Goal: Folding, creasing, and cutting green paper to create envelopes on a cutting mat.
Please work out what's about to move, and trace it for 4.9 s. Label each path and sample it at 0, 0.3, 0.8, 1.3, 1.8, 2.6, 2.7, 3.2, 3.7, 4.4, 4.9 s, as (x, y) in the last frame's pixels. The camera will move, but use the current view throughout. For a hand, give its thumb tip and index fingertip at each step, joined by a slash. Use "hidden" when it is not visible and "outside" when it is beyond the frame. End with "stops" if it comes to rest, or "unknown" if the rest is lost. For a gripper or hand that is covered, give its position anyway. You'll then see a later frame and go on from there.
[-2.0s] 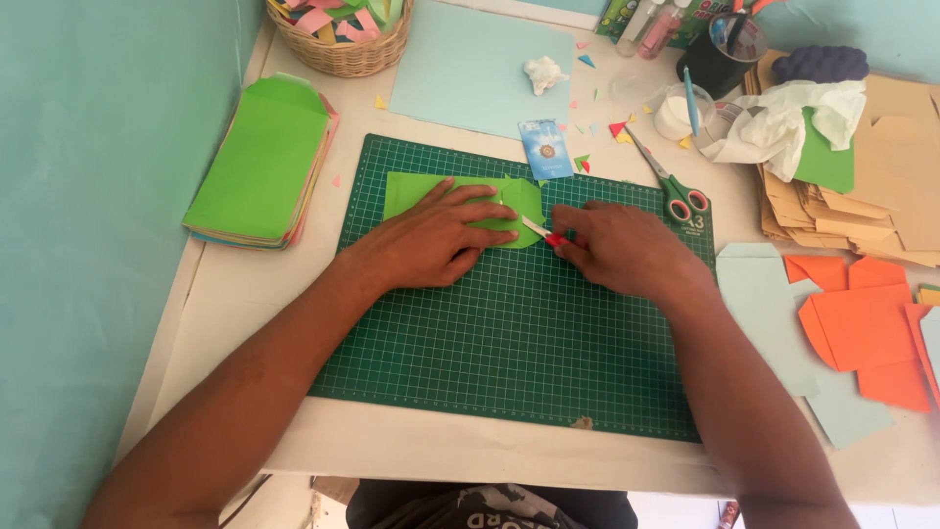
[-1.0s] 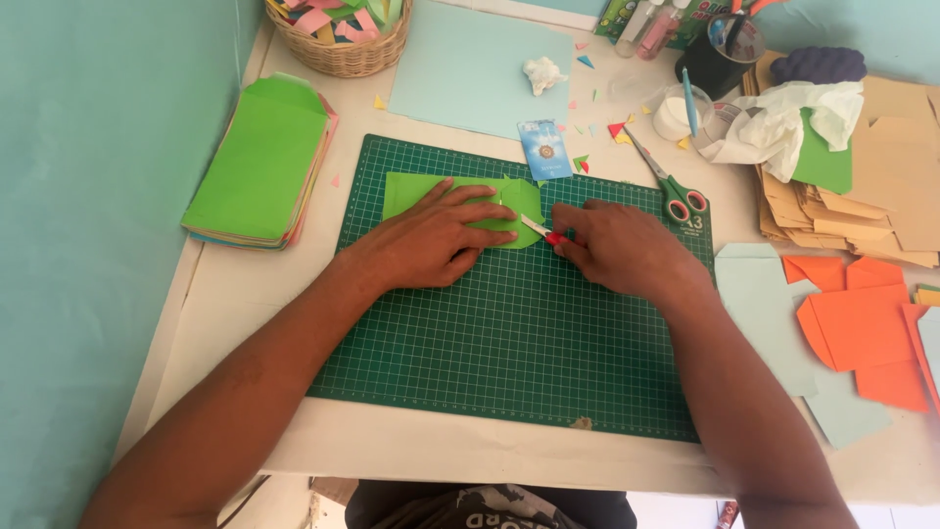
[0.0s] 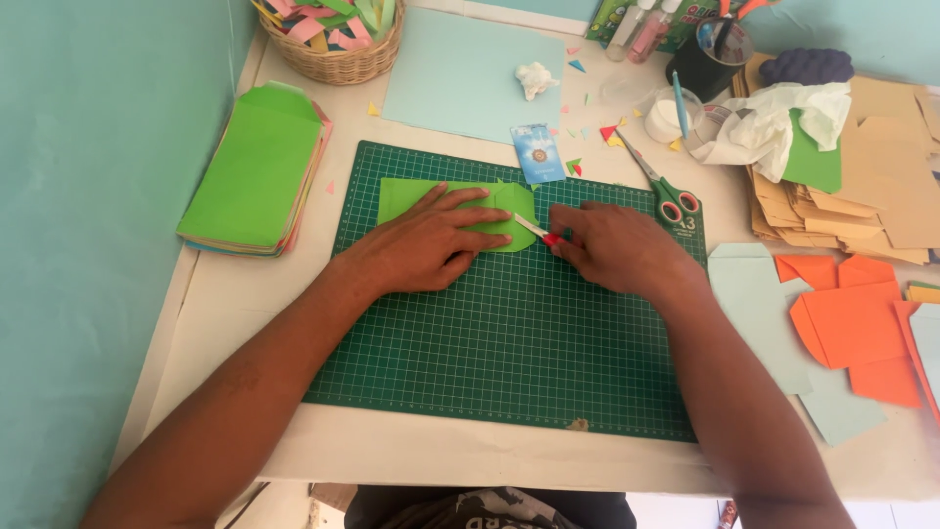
red craft knife: (561, 245) (563, 245) (562, 243) (563, 241) (562, 237) (562, 235) (562, 234) (561, 233) (562, 229) stops
right hand: (561, 248)/(558, 240) (566, 249)/(565, 239) (560, 243)/(561, 238) (565, 247)/(563, 238) (560, 237)/(557, 229) (563, 240)/(561, 231) (558, 234)/(558, 226) (559, 233)/(556, 223) (556, 228)/(556, 221) stops

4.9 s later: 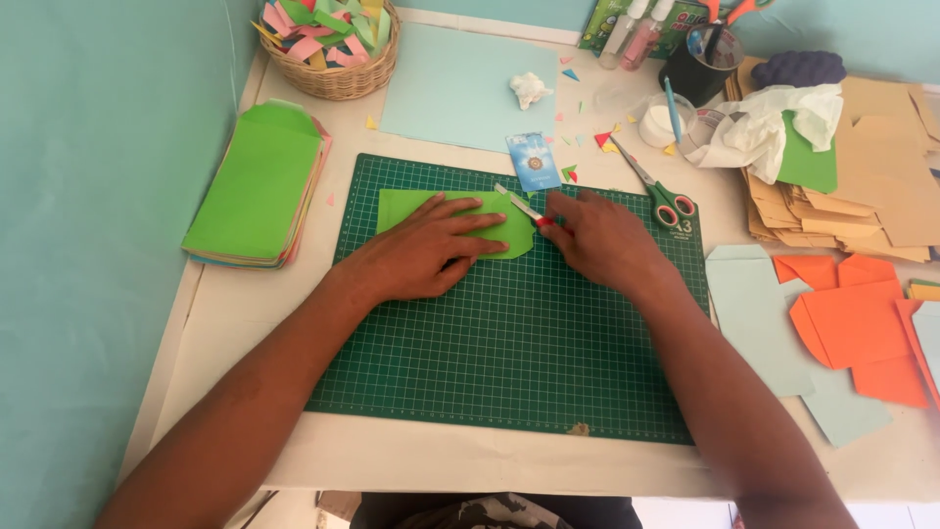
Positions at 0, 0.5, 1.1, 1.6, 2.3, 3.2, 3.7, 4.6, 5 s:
green paper envelope: (455, 223) (455, 224) (455, 224) (456, 222) (454, 248) (446, 253) stops
red craft knife: (554, 232) (553, 227) (589, 222) (609, 226) (602, 214) (610, 224) stops
left hand: (471, 259)/(503, 251) (473, 259)/(504, 251) (471, 260)/(504, 250) (474, 260)/(499, 250) (468, 244)/(486, 239) (336, 69)/(333, 16) (502, 197)/(508, 179) (344, 44)/(346, 40) (537, 230)/(533, 216)
right hand: (551, 230)/(551, 223) (547, 226)/(550, 219) (578, 210)/(583, 200) (601, 215)/(612, 207) (564, 221)/(558, 209) (562, 219)/(557, 207) stops

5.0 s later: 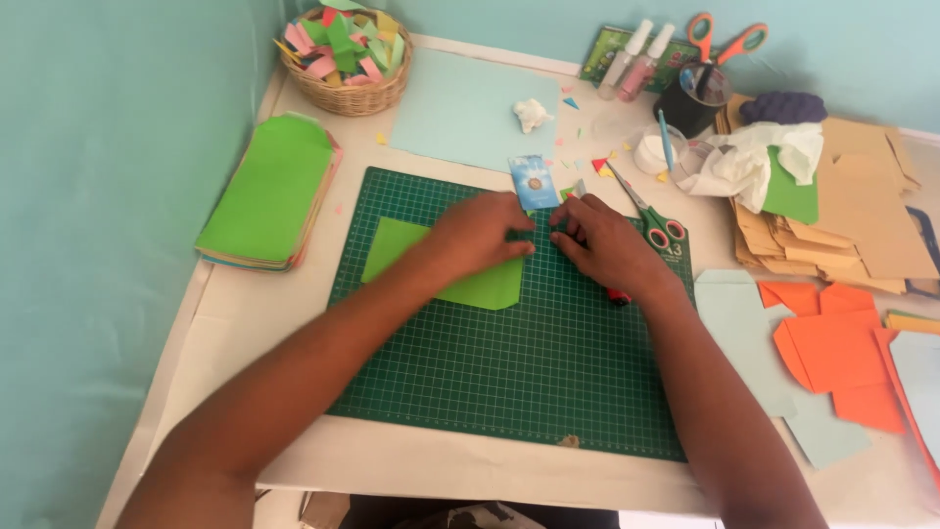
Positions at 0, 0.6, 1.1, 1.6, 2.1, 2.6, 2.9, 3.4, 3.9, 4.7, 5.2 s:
blue plastic card: (533, 182) (533, 182) (533, 182) (533, 182) (533, 182) (529, 180) (539, 201) (532, 214) (529, 237) (529, 281) (532, 284)
left hand: (532, 248)/(529, 235) (499, 171)/(503, 168) (355, 67)/(372, 73) (487, 291)/(489, 258) (482, 289)/(485, 251) (477, 287)/(477, 244) stops
right hand: (557, 240)/(557, 222) (557, 242)/(556, 222) (557, 238)/(556, 226) (572, 235)/(569, 219) (584, 245)/(589, 229) (515, 198)/(554, 161) (533, 214)/(539, 197) (525, 222)/(540, 216) (530, 248)/(540, 237) (518, 286)/(533, 282) (519, 288)/(536, 285)

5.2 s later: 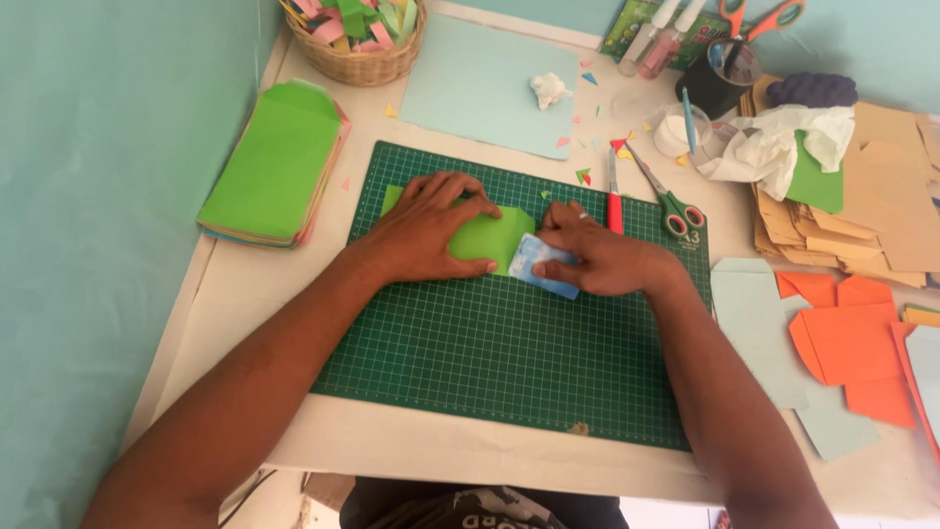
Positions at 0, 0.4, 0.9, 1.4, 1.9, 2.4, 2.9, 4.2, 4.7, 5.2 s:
blue plastic card: (546, 266) (544, 255) (546, 209) (544, 243) (555, 217) (546, 254) (550, 214) (551, 206) (549, 263) (546, 230)
right hand: (533, 270)/(551, 267) (533, 261)/(543, 256) (537, 207)/(554, 208) (528, 253)/(537, 246) (543, 212)/(555, 221) (526, 266)/(547, 260) (532, 213)/(557, 219) (534, 198)/(558, 210) (523, 272)/(560, 271) (529, 229)/(559, 232)

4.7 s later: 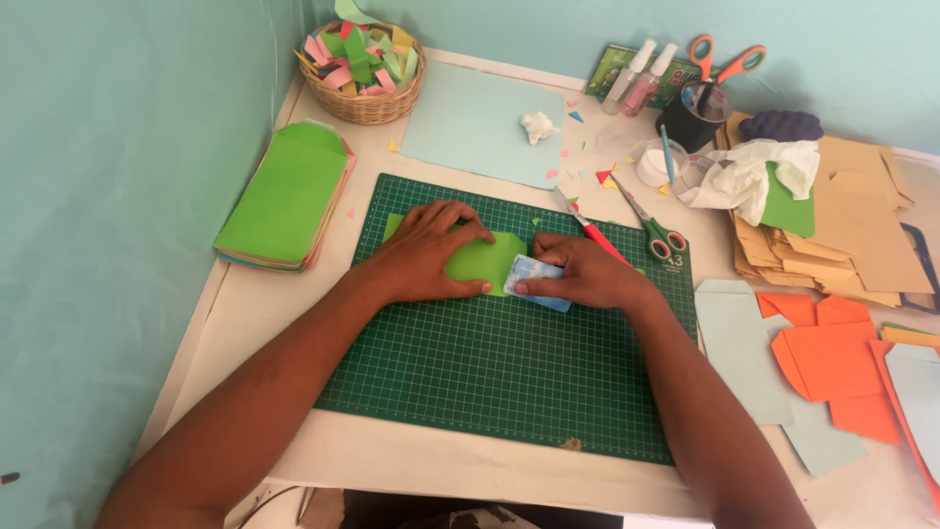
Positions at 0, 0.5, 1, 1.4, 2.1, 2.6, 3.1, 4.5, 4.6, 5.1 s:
blue plastic card: (539, 284) (537, 254) (539, 266) (539, 283) (542, 282) (537, 250) (540, 247) (537, 272) (540, 274) (542, 238)
right hand: (515, 292)/(550, 291) (521, 253)/(549, 256) (520, 268)/(554, 275) (516, 293)/(555, 288) (519, 291)/(557, 289) (520, 250)/(549, 252) (519, 237)/(539, 257) (517, 275)/(550, 282) (516, 278)/(552, 283) (522, 227)/(554, 239)

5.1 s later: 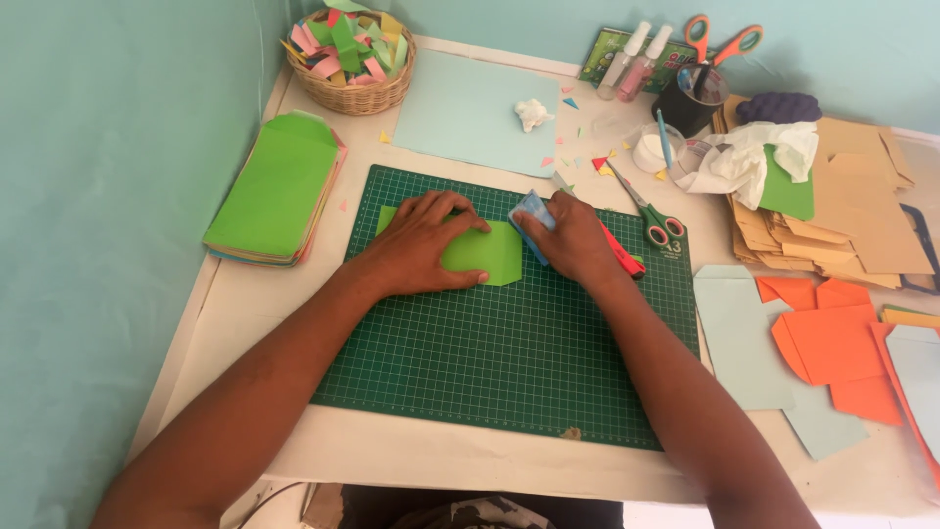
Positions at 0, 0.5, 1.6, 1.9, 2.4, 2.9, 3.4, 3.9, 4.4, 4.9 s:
blue plastic card: (538, 226) (533, 266) (538, 250) (531, 249) (521, 251) (555, 234) (539, 250) (537, 271) (534, 275) (533, 277)
right hand: (518, 216)/(550, 227) (511, 269)/(553, 269) (536, 254)/(534, 261) (531, 253)/(530, 261) (522, 258)/(521, 268) (552, 239)/(547, 220) (532, 258)/(527, 248) (519, 278)/(525, 269) (514, 283)/(524, 274) (511, 281)/(523, 274)

